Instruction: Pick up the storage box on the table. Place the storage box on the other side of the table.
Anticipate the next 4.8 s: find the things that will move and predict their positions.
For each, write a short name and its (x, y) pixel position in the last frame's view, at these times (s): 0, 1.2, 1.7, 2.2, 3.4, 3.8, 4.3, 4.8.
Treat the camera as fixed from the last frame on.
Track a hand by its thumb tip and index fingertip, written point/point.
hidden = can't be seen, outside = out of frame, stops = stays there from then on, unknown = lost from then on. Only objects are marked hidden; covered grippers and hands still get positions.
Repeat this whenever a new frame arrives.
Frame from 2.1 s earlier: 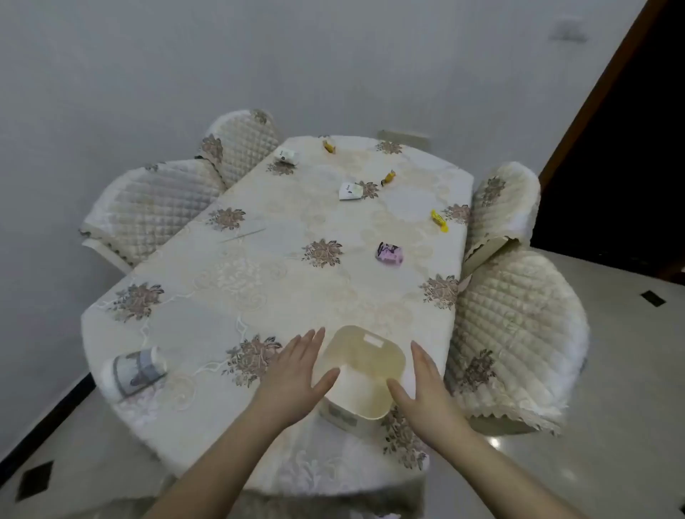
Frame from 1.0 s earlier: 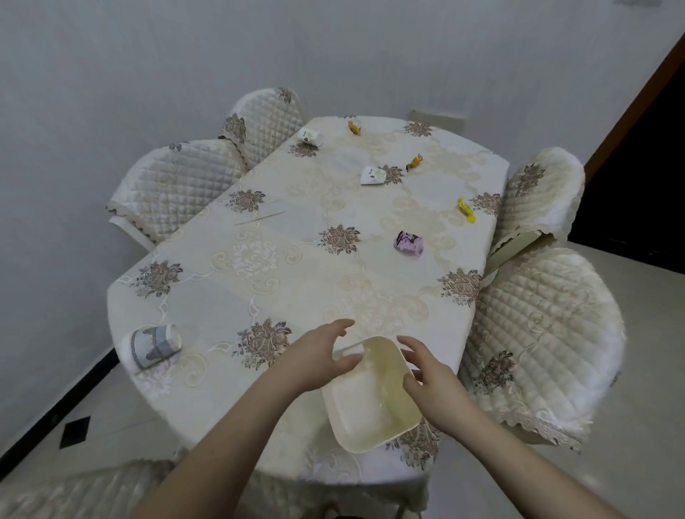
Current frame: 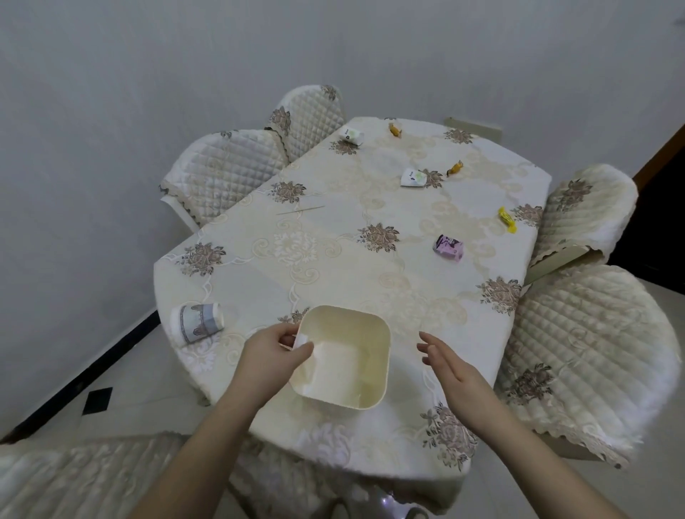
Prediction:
cream plastic storage box: (341, 357) outside outside hidden outside outside outside outside
left hand: (309, 346)/(313, 337) outside outside unknown
right hand: (431, 347)/(415, 332) (400, 491)/(376, 434) outside outside outside outside outside outside

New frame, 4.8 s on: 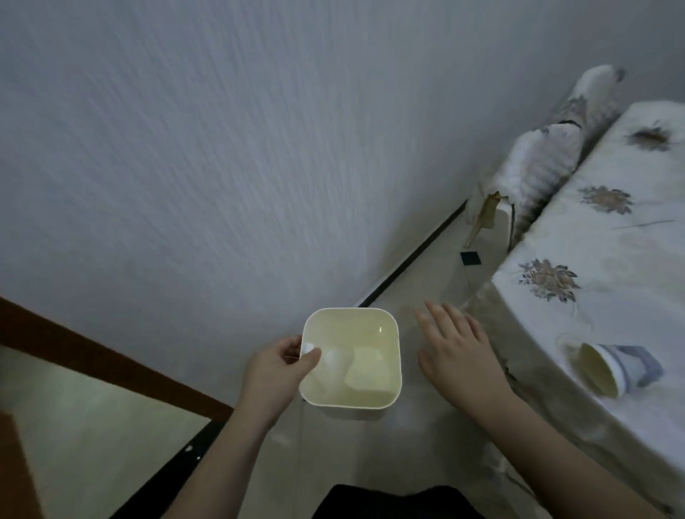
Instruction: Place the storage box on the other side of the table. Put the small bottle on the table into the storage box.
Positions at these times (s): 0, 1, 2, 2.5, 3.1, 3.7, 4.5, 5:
cream plastic storage box: (351, 358) (475, 249) (594, 269) (592, 275) (597, 270) (593, 268) (597, 253) (588, 248)
blue and white paper cup: (621, 368) (621, 368) (621, 368) (615, 360) (612, 360) outside (579, 247) (573, 250)
left hand: (316, 352)/(318, 340) (457, 230)/(462, 222) (586, 243)/(594, 241) (588, 249)/(595, 247) (589, 248)/(601, 242) (595, 246)/(602, 244) (593, 231)/(601, 227) (588, 223)/(597, 220)
right hand: (424, 349)/(419, 309) (534, 289)/(572, 265) (628, 349)/(678, 348) (622, 355)/(661, 362) (608, 345)/(642, 356) (677, 248)/outside (571, 239)/(598, 240) (609, 242)/(634, 245)

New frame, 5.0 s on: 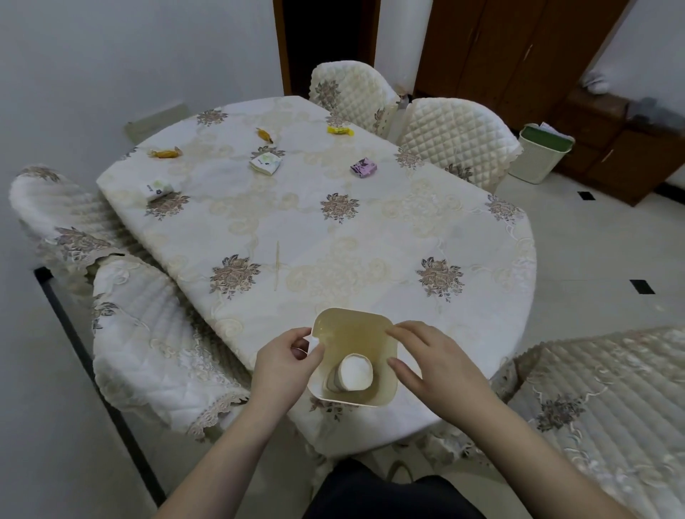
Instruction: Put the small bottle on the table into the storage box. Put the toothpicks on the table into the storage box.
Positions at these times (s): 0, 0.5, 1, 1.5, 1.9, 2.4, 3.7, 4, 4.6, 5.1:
cream plastic storage box: (353, 357) (335, 370) (308, 397) (189, 495) outside outside (73, 197) (114, 186) (163, 212) (180, 219)
blue and white paper cup: (352, 373) (337, 390) (331, 418) (226, 517) outside outside (78, 211) (103, 198) (148, 223) (169, 228)
left hand: (322, 343)/(313, 328) (301, 357)/(292, 343) (266, 395)/(265, 383) outside/(115, 515) outside outside (32, 186)/(38, 182) (84, 170)/(95, 167) (143, 196)/(151, 193) (156, 201)/(171, 203)
right hand: (389, 360)/(387, 333) (393, 377)/(400, 342) (400, 388)/(399, 348) (320, 411)/(310, 363) (182, 445)/(170, 392) (98, 414)/(102, 362) (200, 235)/(216, 210) (199, 235)/(221, 212) (222, 252)/(249, 237) (269, 274)/(282, 268)

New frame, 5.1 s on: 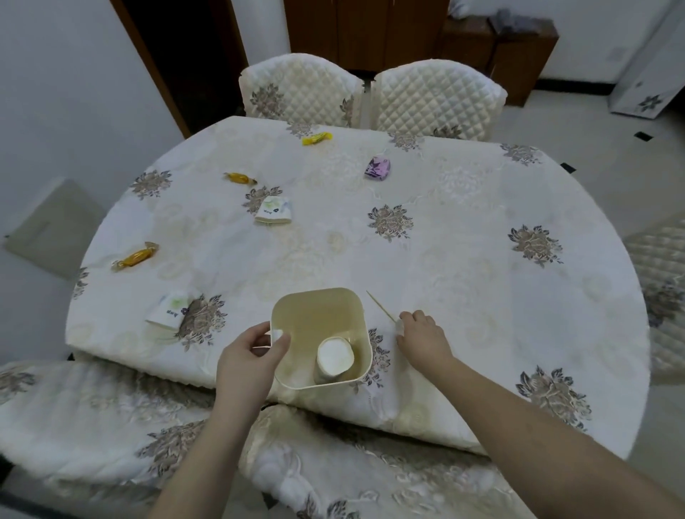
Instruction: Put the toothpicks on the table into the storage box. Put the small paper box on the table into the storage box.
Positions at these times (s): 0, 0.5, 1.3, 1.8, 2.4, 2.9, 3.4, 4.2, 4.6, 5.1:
cream plastic storage box: (320, 338) (320, 340) (328, 347) (332, 362) (321, 371) (300, 371) (229, 386) (8, 389) outside (7, 322)
blue and white paper cup: (334, 360) (332, 360) (338, 371) (338, 389) (330, 396) (315, 396) (259, 404) (54, 402) (31, 377) (46, 337)
long wooden toothpick: (385, 310) (391, 312) (399, 312) (343, 356) (319, 369) (298, 368) (242, 378) (55, 383) (34, 357) (44, 323)
left hand: (289, 335)/(280, 323) (288, 336)/(278, 327) (291, 344)/(284, 332) (295, 355)/(281, 339) (281, 365)/(269, 350) (257, 373)/(247, 358) (181, 402)/(173, 379) outside outside outside
right hand: (403, 333)/(404, 319) (407, 331)/(407, 328) (394, 329)/(395, 338) (365, 364)/(375, 369) (361, 344)/(357, 312) (385, 369)/(382, 330) (335, 369)/(329, 327) (161, 361)/(160, 315) (161, 348)/(159, 309) (141, 314)/(141, 283)

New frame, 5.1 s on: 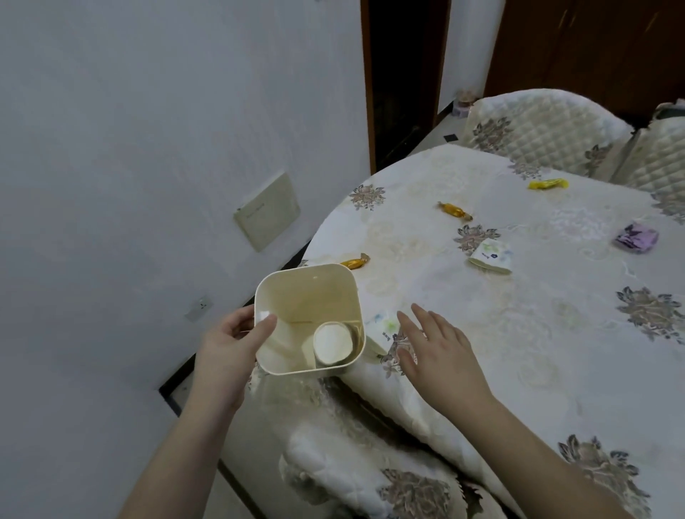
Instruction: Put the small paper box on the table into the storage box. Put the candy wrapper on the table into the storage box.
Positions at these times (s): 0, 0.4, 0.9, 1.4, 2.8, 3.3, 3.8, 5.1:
cream plastic storage box: (309, 320) (297, 286) (302, 284) (303, 290) (315, 305) (305, 310) (300, 302) (218, 268)
blue and white paper cup: (333, 344) (312, 308) (307, 307) (307, 313) (315, 327) (306, 331) (301, 327) (231, 289)
long wooden toothpick: (319, 323) (308, 292) (308, 288) (308, 294) hidden hidden (303, 311) (230, 275)
crushed floral paper cup: (382, 331) (382, 331) (382, 331) (379, 327) (309, 280) (303, 289) (302, 293) (224, 263)
left hand: (272, 317)/(271, 306) (268, 279)/(271, 271) (278, 270)/(281, 261) (278, 277)/(281, 269) (298, 283)/(300, 273) (290, 289)/(289, 278) (276, 284)/(279, 276) (192, 264)/(190, 255)
right hand: (402, 347)/(401, 313) (384, 336)/(394, 310) (380, 323)/(399, 306) (374, 313)/(410, 316) (301, 297)/(317, 263) (314, 313)/(318, 273) (341, 310)/(356, 281) (283, 293)/(292, 265)

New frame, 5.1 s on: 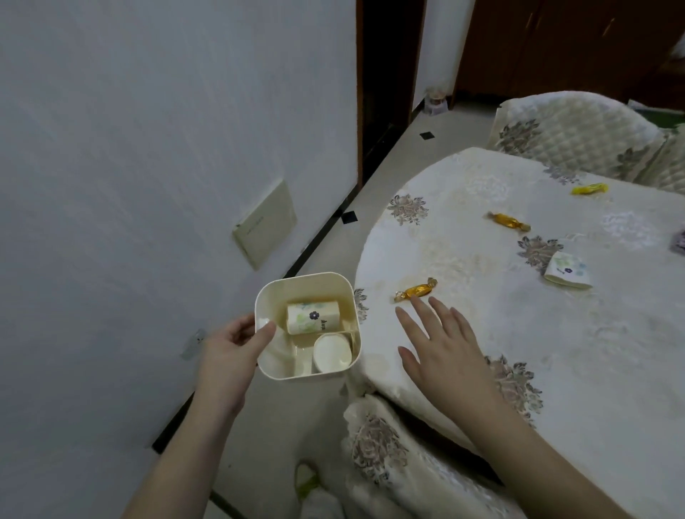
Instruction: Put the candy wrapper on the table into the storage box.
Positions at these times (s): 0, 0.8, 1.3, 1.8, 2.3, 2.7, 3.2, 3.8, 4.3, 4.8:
cream plastic storage box: (308, 326) (179, 288) (203, 256) (236, 208) (255, 170) (314, 161) (385, 176) (426, 206) (434, 201) (434, 201)
blue and white paper cup: (332, 353) (197, 309) (216, 275) (245, 226) (252, 186) (304, 177) (370, 192) (405, 213) (414, 204) (413, 204)
long wooden toothpick: (326, 334) (196, 293) (218, 261) (248, 215) (258, 177) (313, 170) (383, 191) (418, 216) (424, 210) (425, 207)
crushed floral paper cup: (314, 318) (182, 281) (205, 250) (239, 203) (258, 165) (318, 156) (391, 174) (434, 208) (443, 204) (441, 202)
left hand: (272, 325)/(268, 313) (149, 287)/(145, 279) (173, 253)/(170, 246) (209, 200)/(210, 195) (238, 157)/(245, 156) (305, 145)/(311, 141) (380, 152)/(391, 157) (436, 186)/(443, 188) (449, 184)/(459, 188) (446, 181)/(458, 192)
right hand: (404, 352)/(405, 314) (269, 307)/(269, 275) (277, 267)/(278, 240) (291, 226)/(298, 205) (295, 195)/(309, 175) (341, 203)/(365, 186) (406, 234)/(441, 223) (412, 271)/(444, 278) (413, 286)/(428, 296) (413, 276)/(416, 283)

